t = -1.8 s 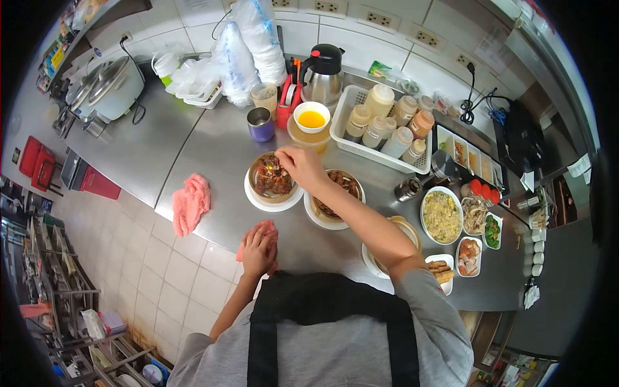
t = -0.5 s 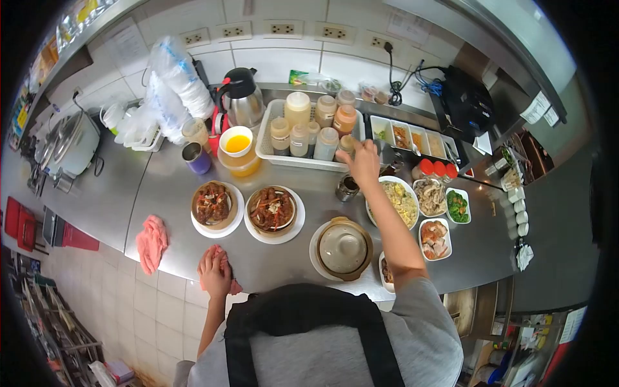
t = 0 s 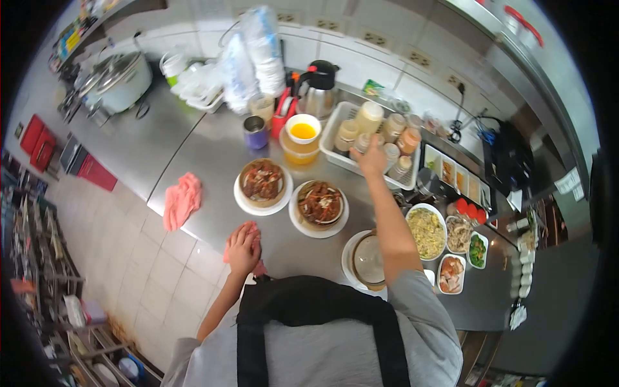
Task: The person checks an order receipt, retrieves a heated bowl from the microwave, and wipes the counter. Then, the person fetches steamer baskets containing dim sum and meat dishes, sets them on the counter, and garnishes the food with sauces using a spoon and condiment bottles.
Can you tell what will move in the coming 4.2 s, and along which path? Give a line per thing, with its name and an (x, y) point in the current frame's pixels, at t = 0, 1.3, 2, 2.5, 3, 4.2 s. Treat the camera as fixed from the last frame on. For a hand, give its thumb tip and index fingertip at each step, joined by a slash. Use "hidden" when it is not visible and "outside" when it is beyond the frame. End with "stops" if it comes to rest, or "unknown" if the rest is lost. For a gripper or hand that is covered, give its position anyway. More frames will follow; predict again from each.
pink cloth: (246, 248) (246, 248) (246, 248) (246, 248) (246, 248) (275, 231)
dark sauce squeeze bottle: (361, 146) (380, 203) (332, 177) (304, 174) (370, 144) (362, 145)
bamboo steamer basket of meat: (320, 204) (320, 204) (320, 204) (320, 204) (320, 204) (331, 217)
left hand: (256, 243)/(257, 232) (255, 244)/(255, 232) (254, 244)/(252, 231) (255, 244)/(252, 230) (237, 232)/(233, 230) (300, 213)/(305, 204)
right hand: (351, 152)/(375, 140) (365, 213)/(354, 193) (310, 184)/(296, 174) (298, 193)/(294, 163) (359, 146)/(380, 131) (353, 209)/(338, 195)

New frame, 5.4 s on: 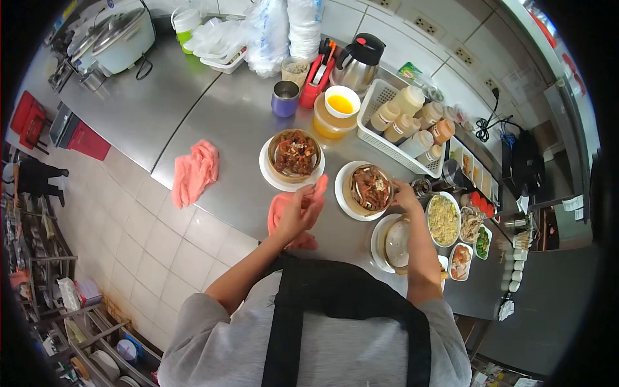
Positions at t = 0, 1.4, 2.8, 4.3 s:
pink cloth: (289, 221) (315, 199) (316, 224) (288, 223)
left hand: (316, 207)/(314, 192) (330, 203)/(336, 183) (306, 225)/(311, 225) (265, 162)/(262, 158)
right hand: (391, 196)/(388, 181) (378, 226)/(387, 178) (321, 241)/(324, 230) (359, 225)/(363, 229)

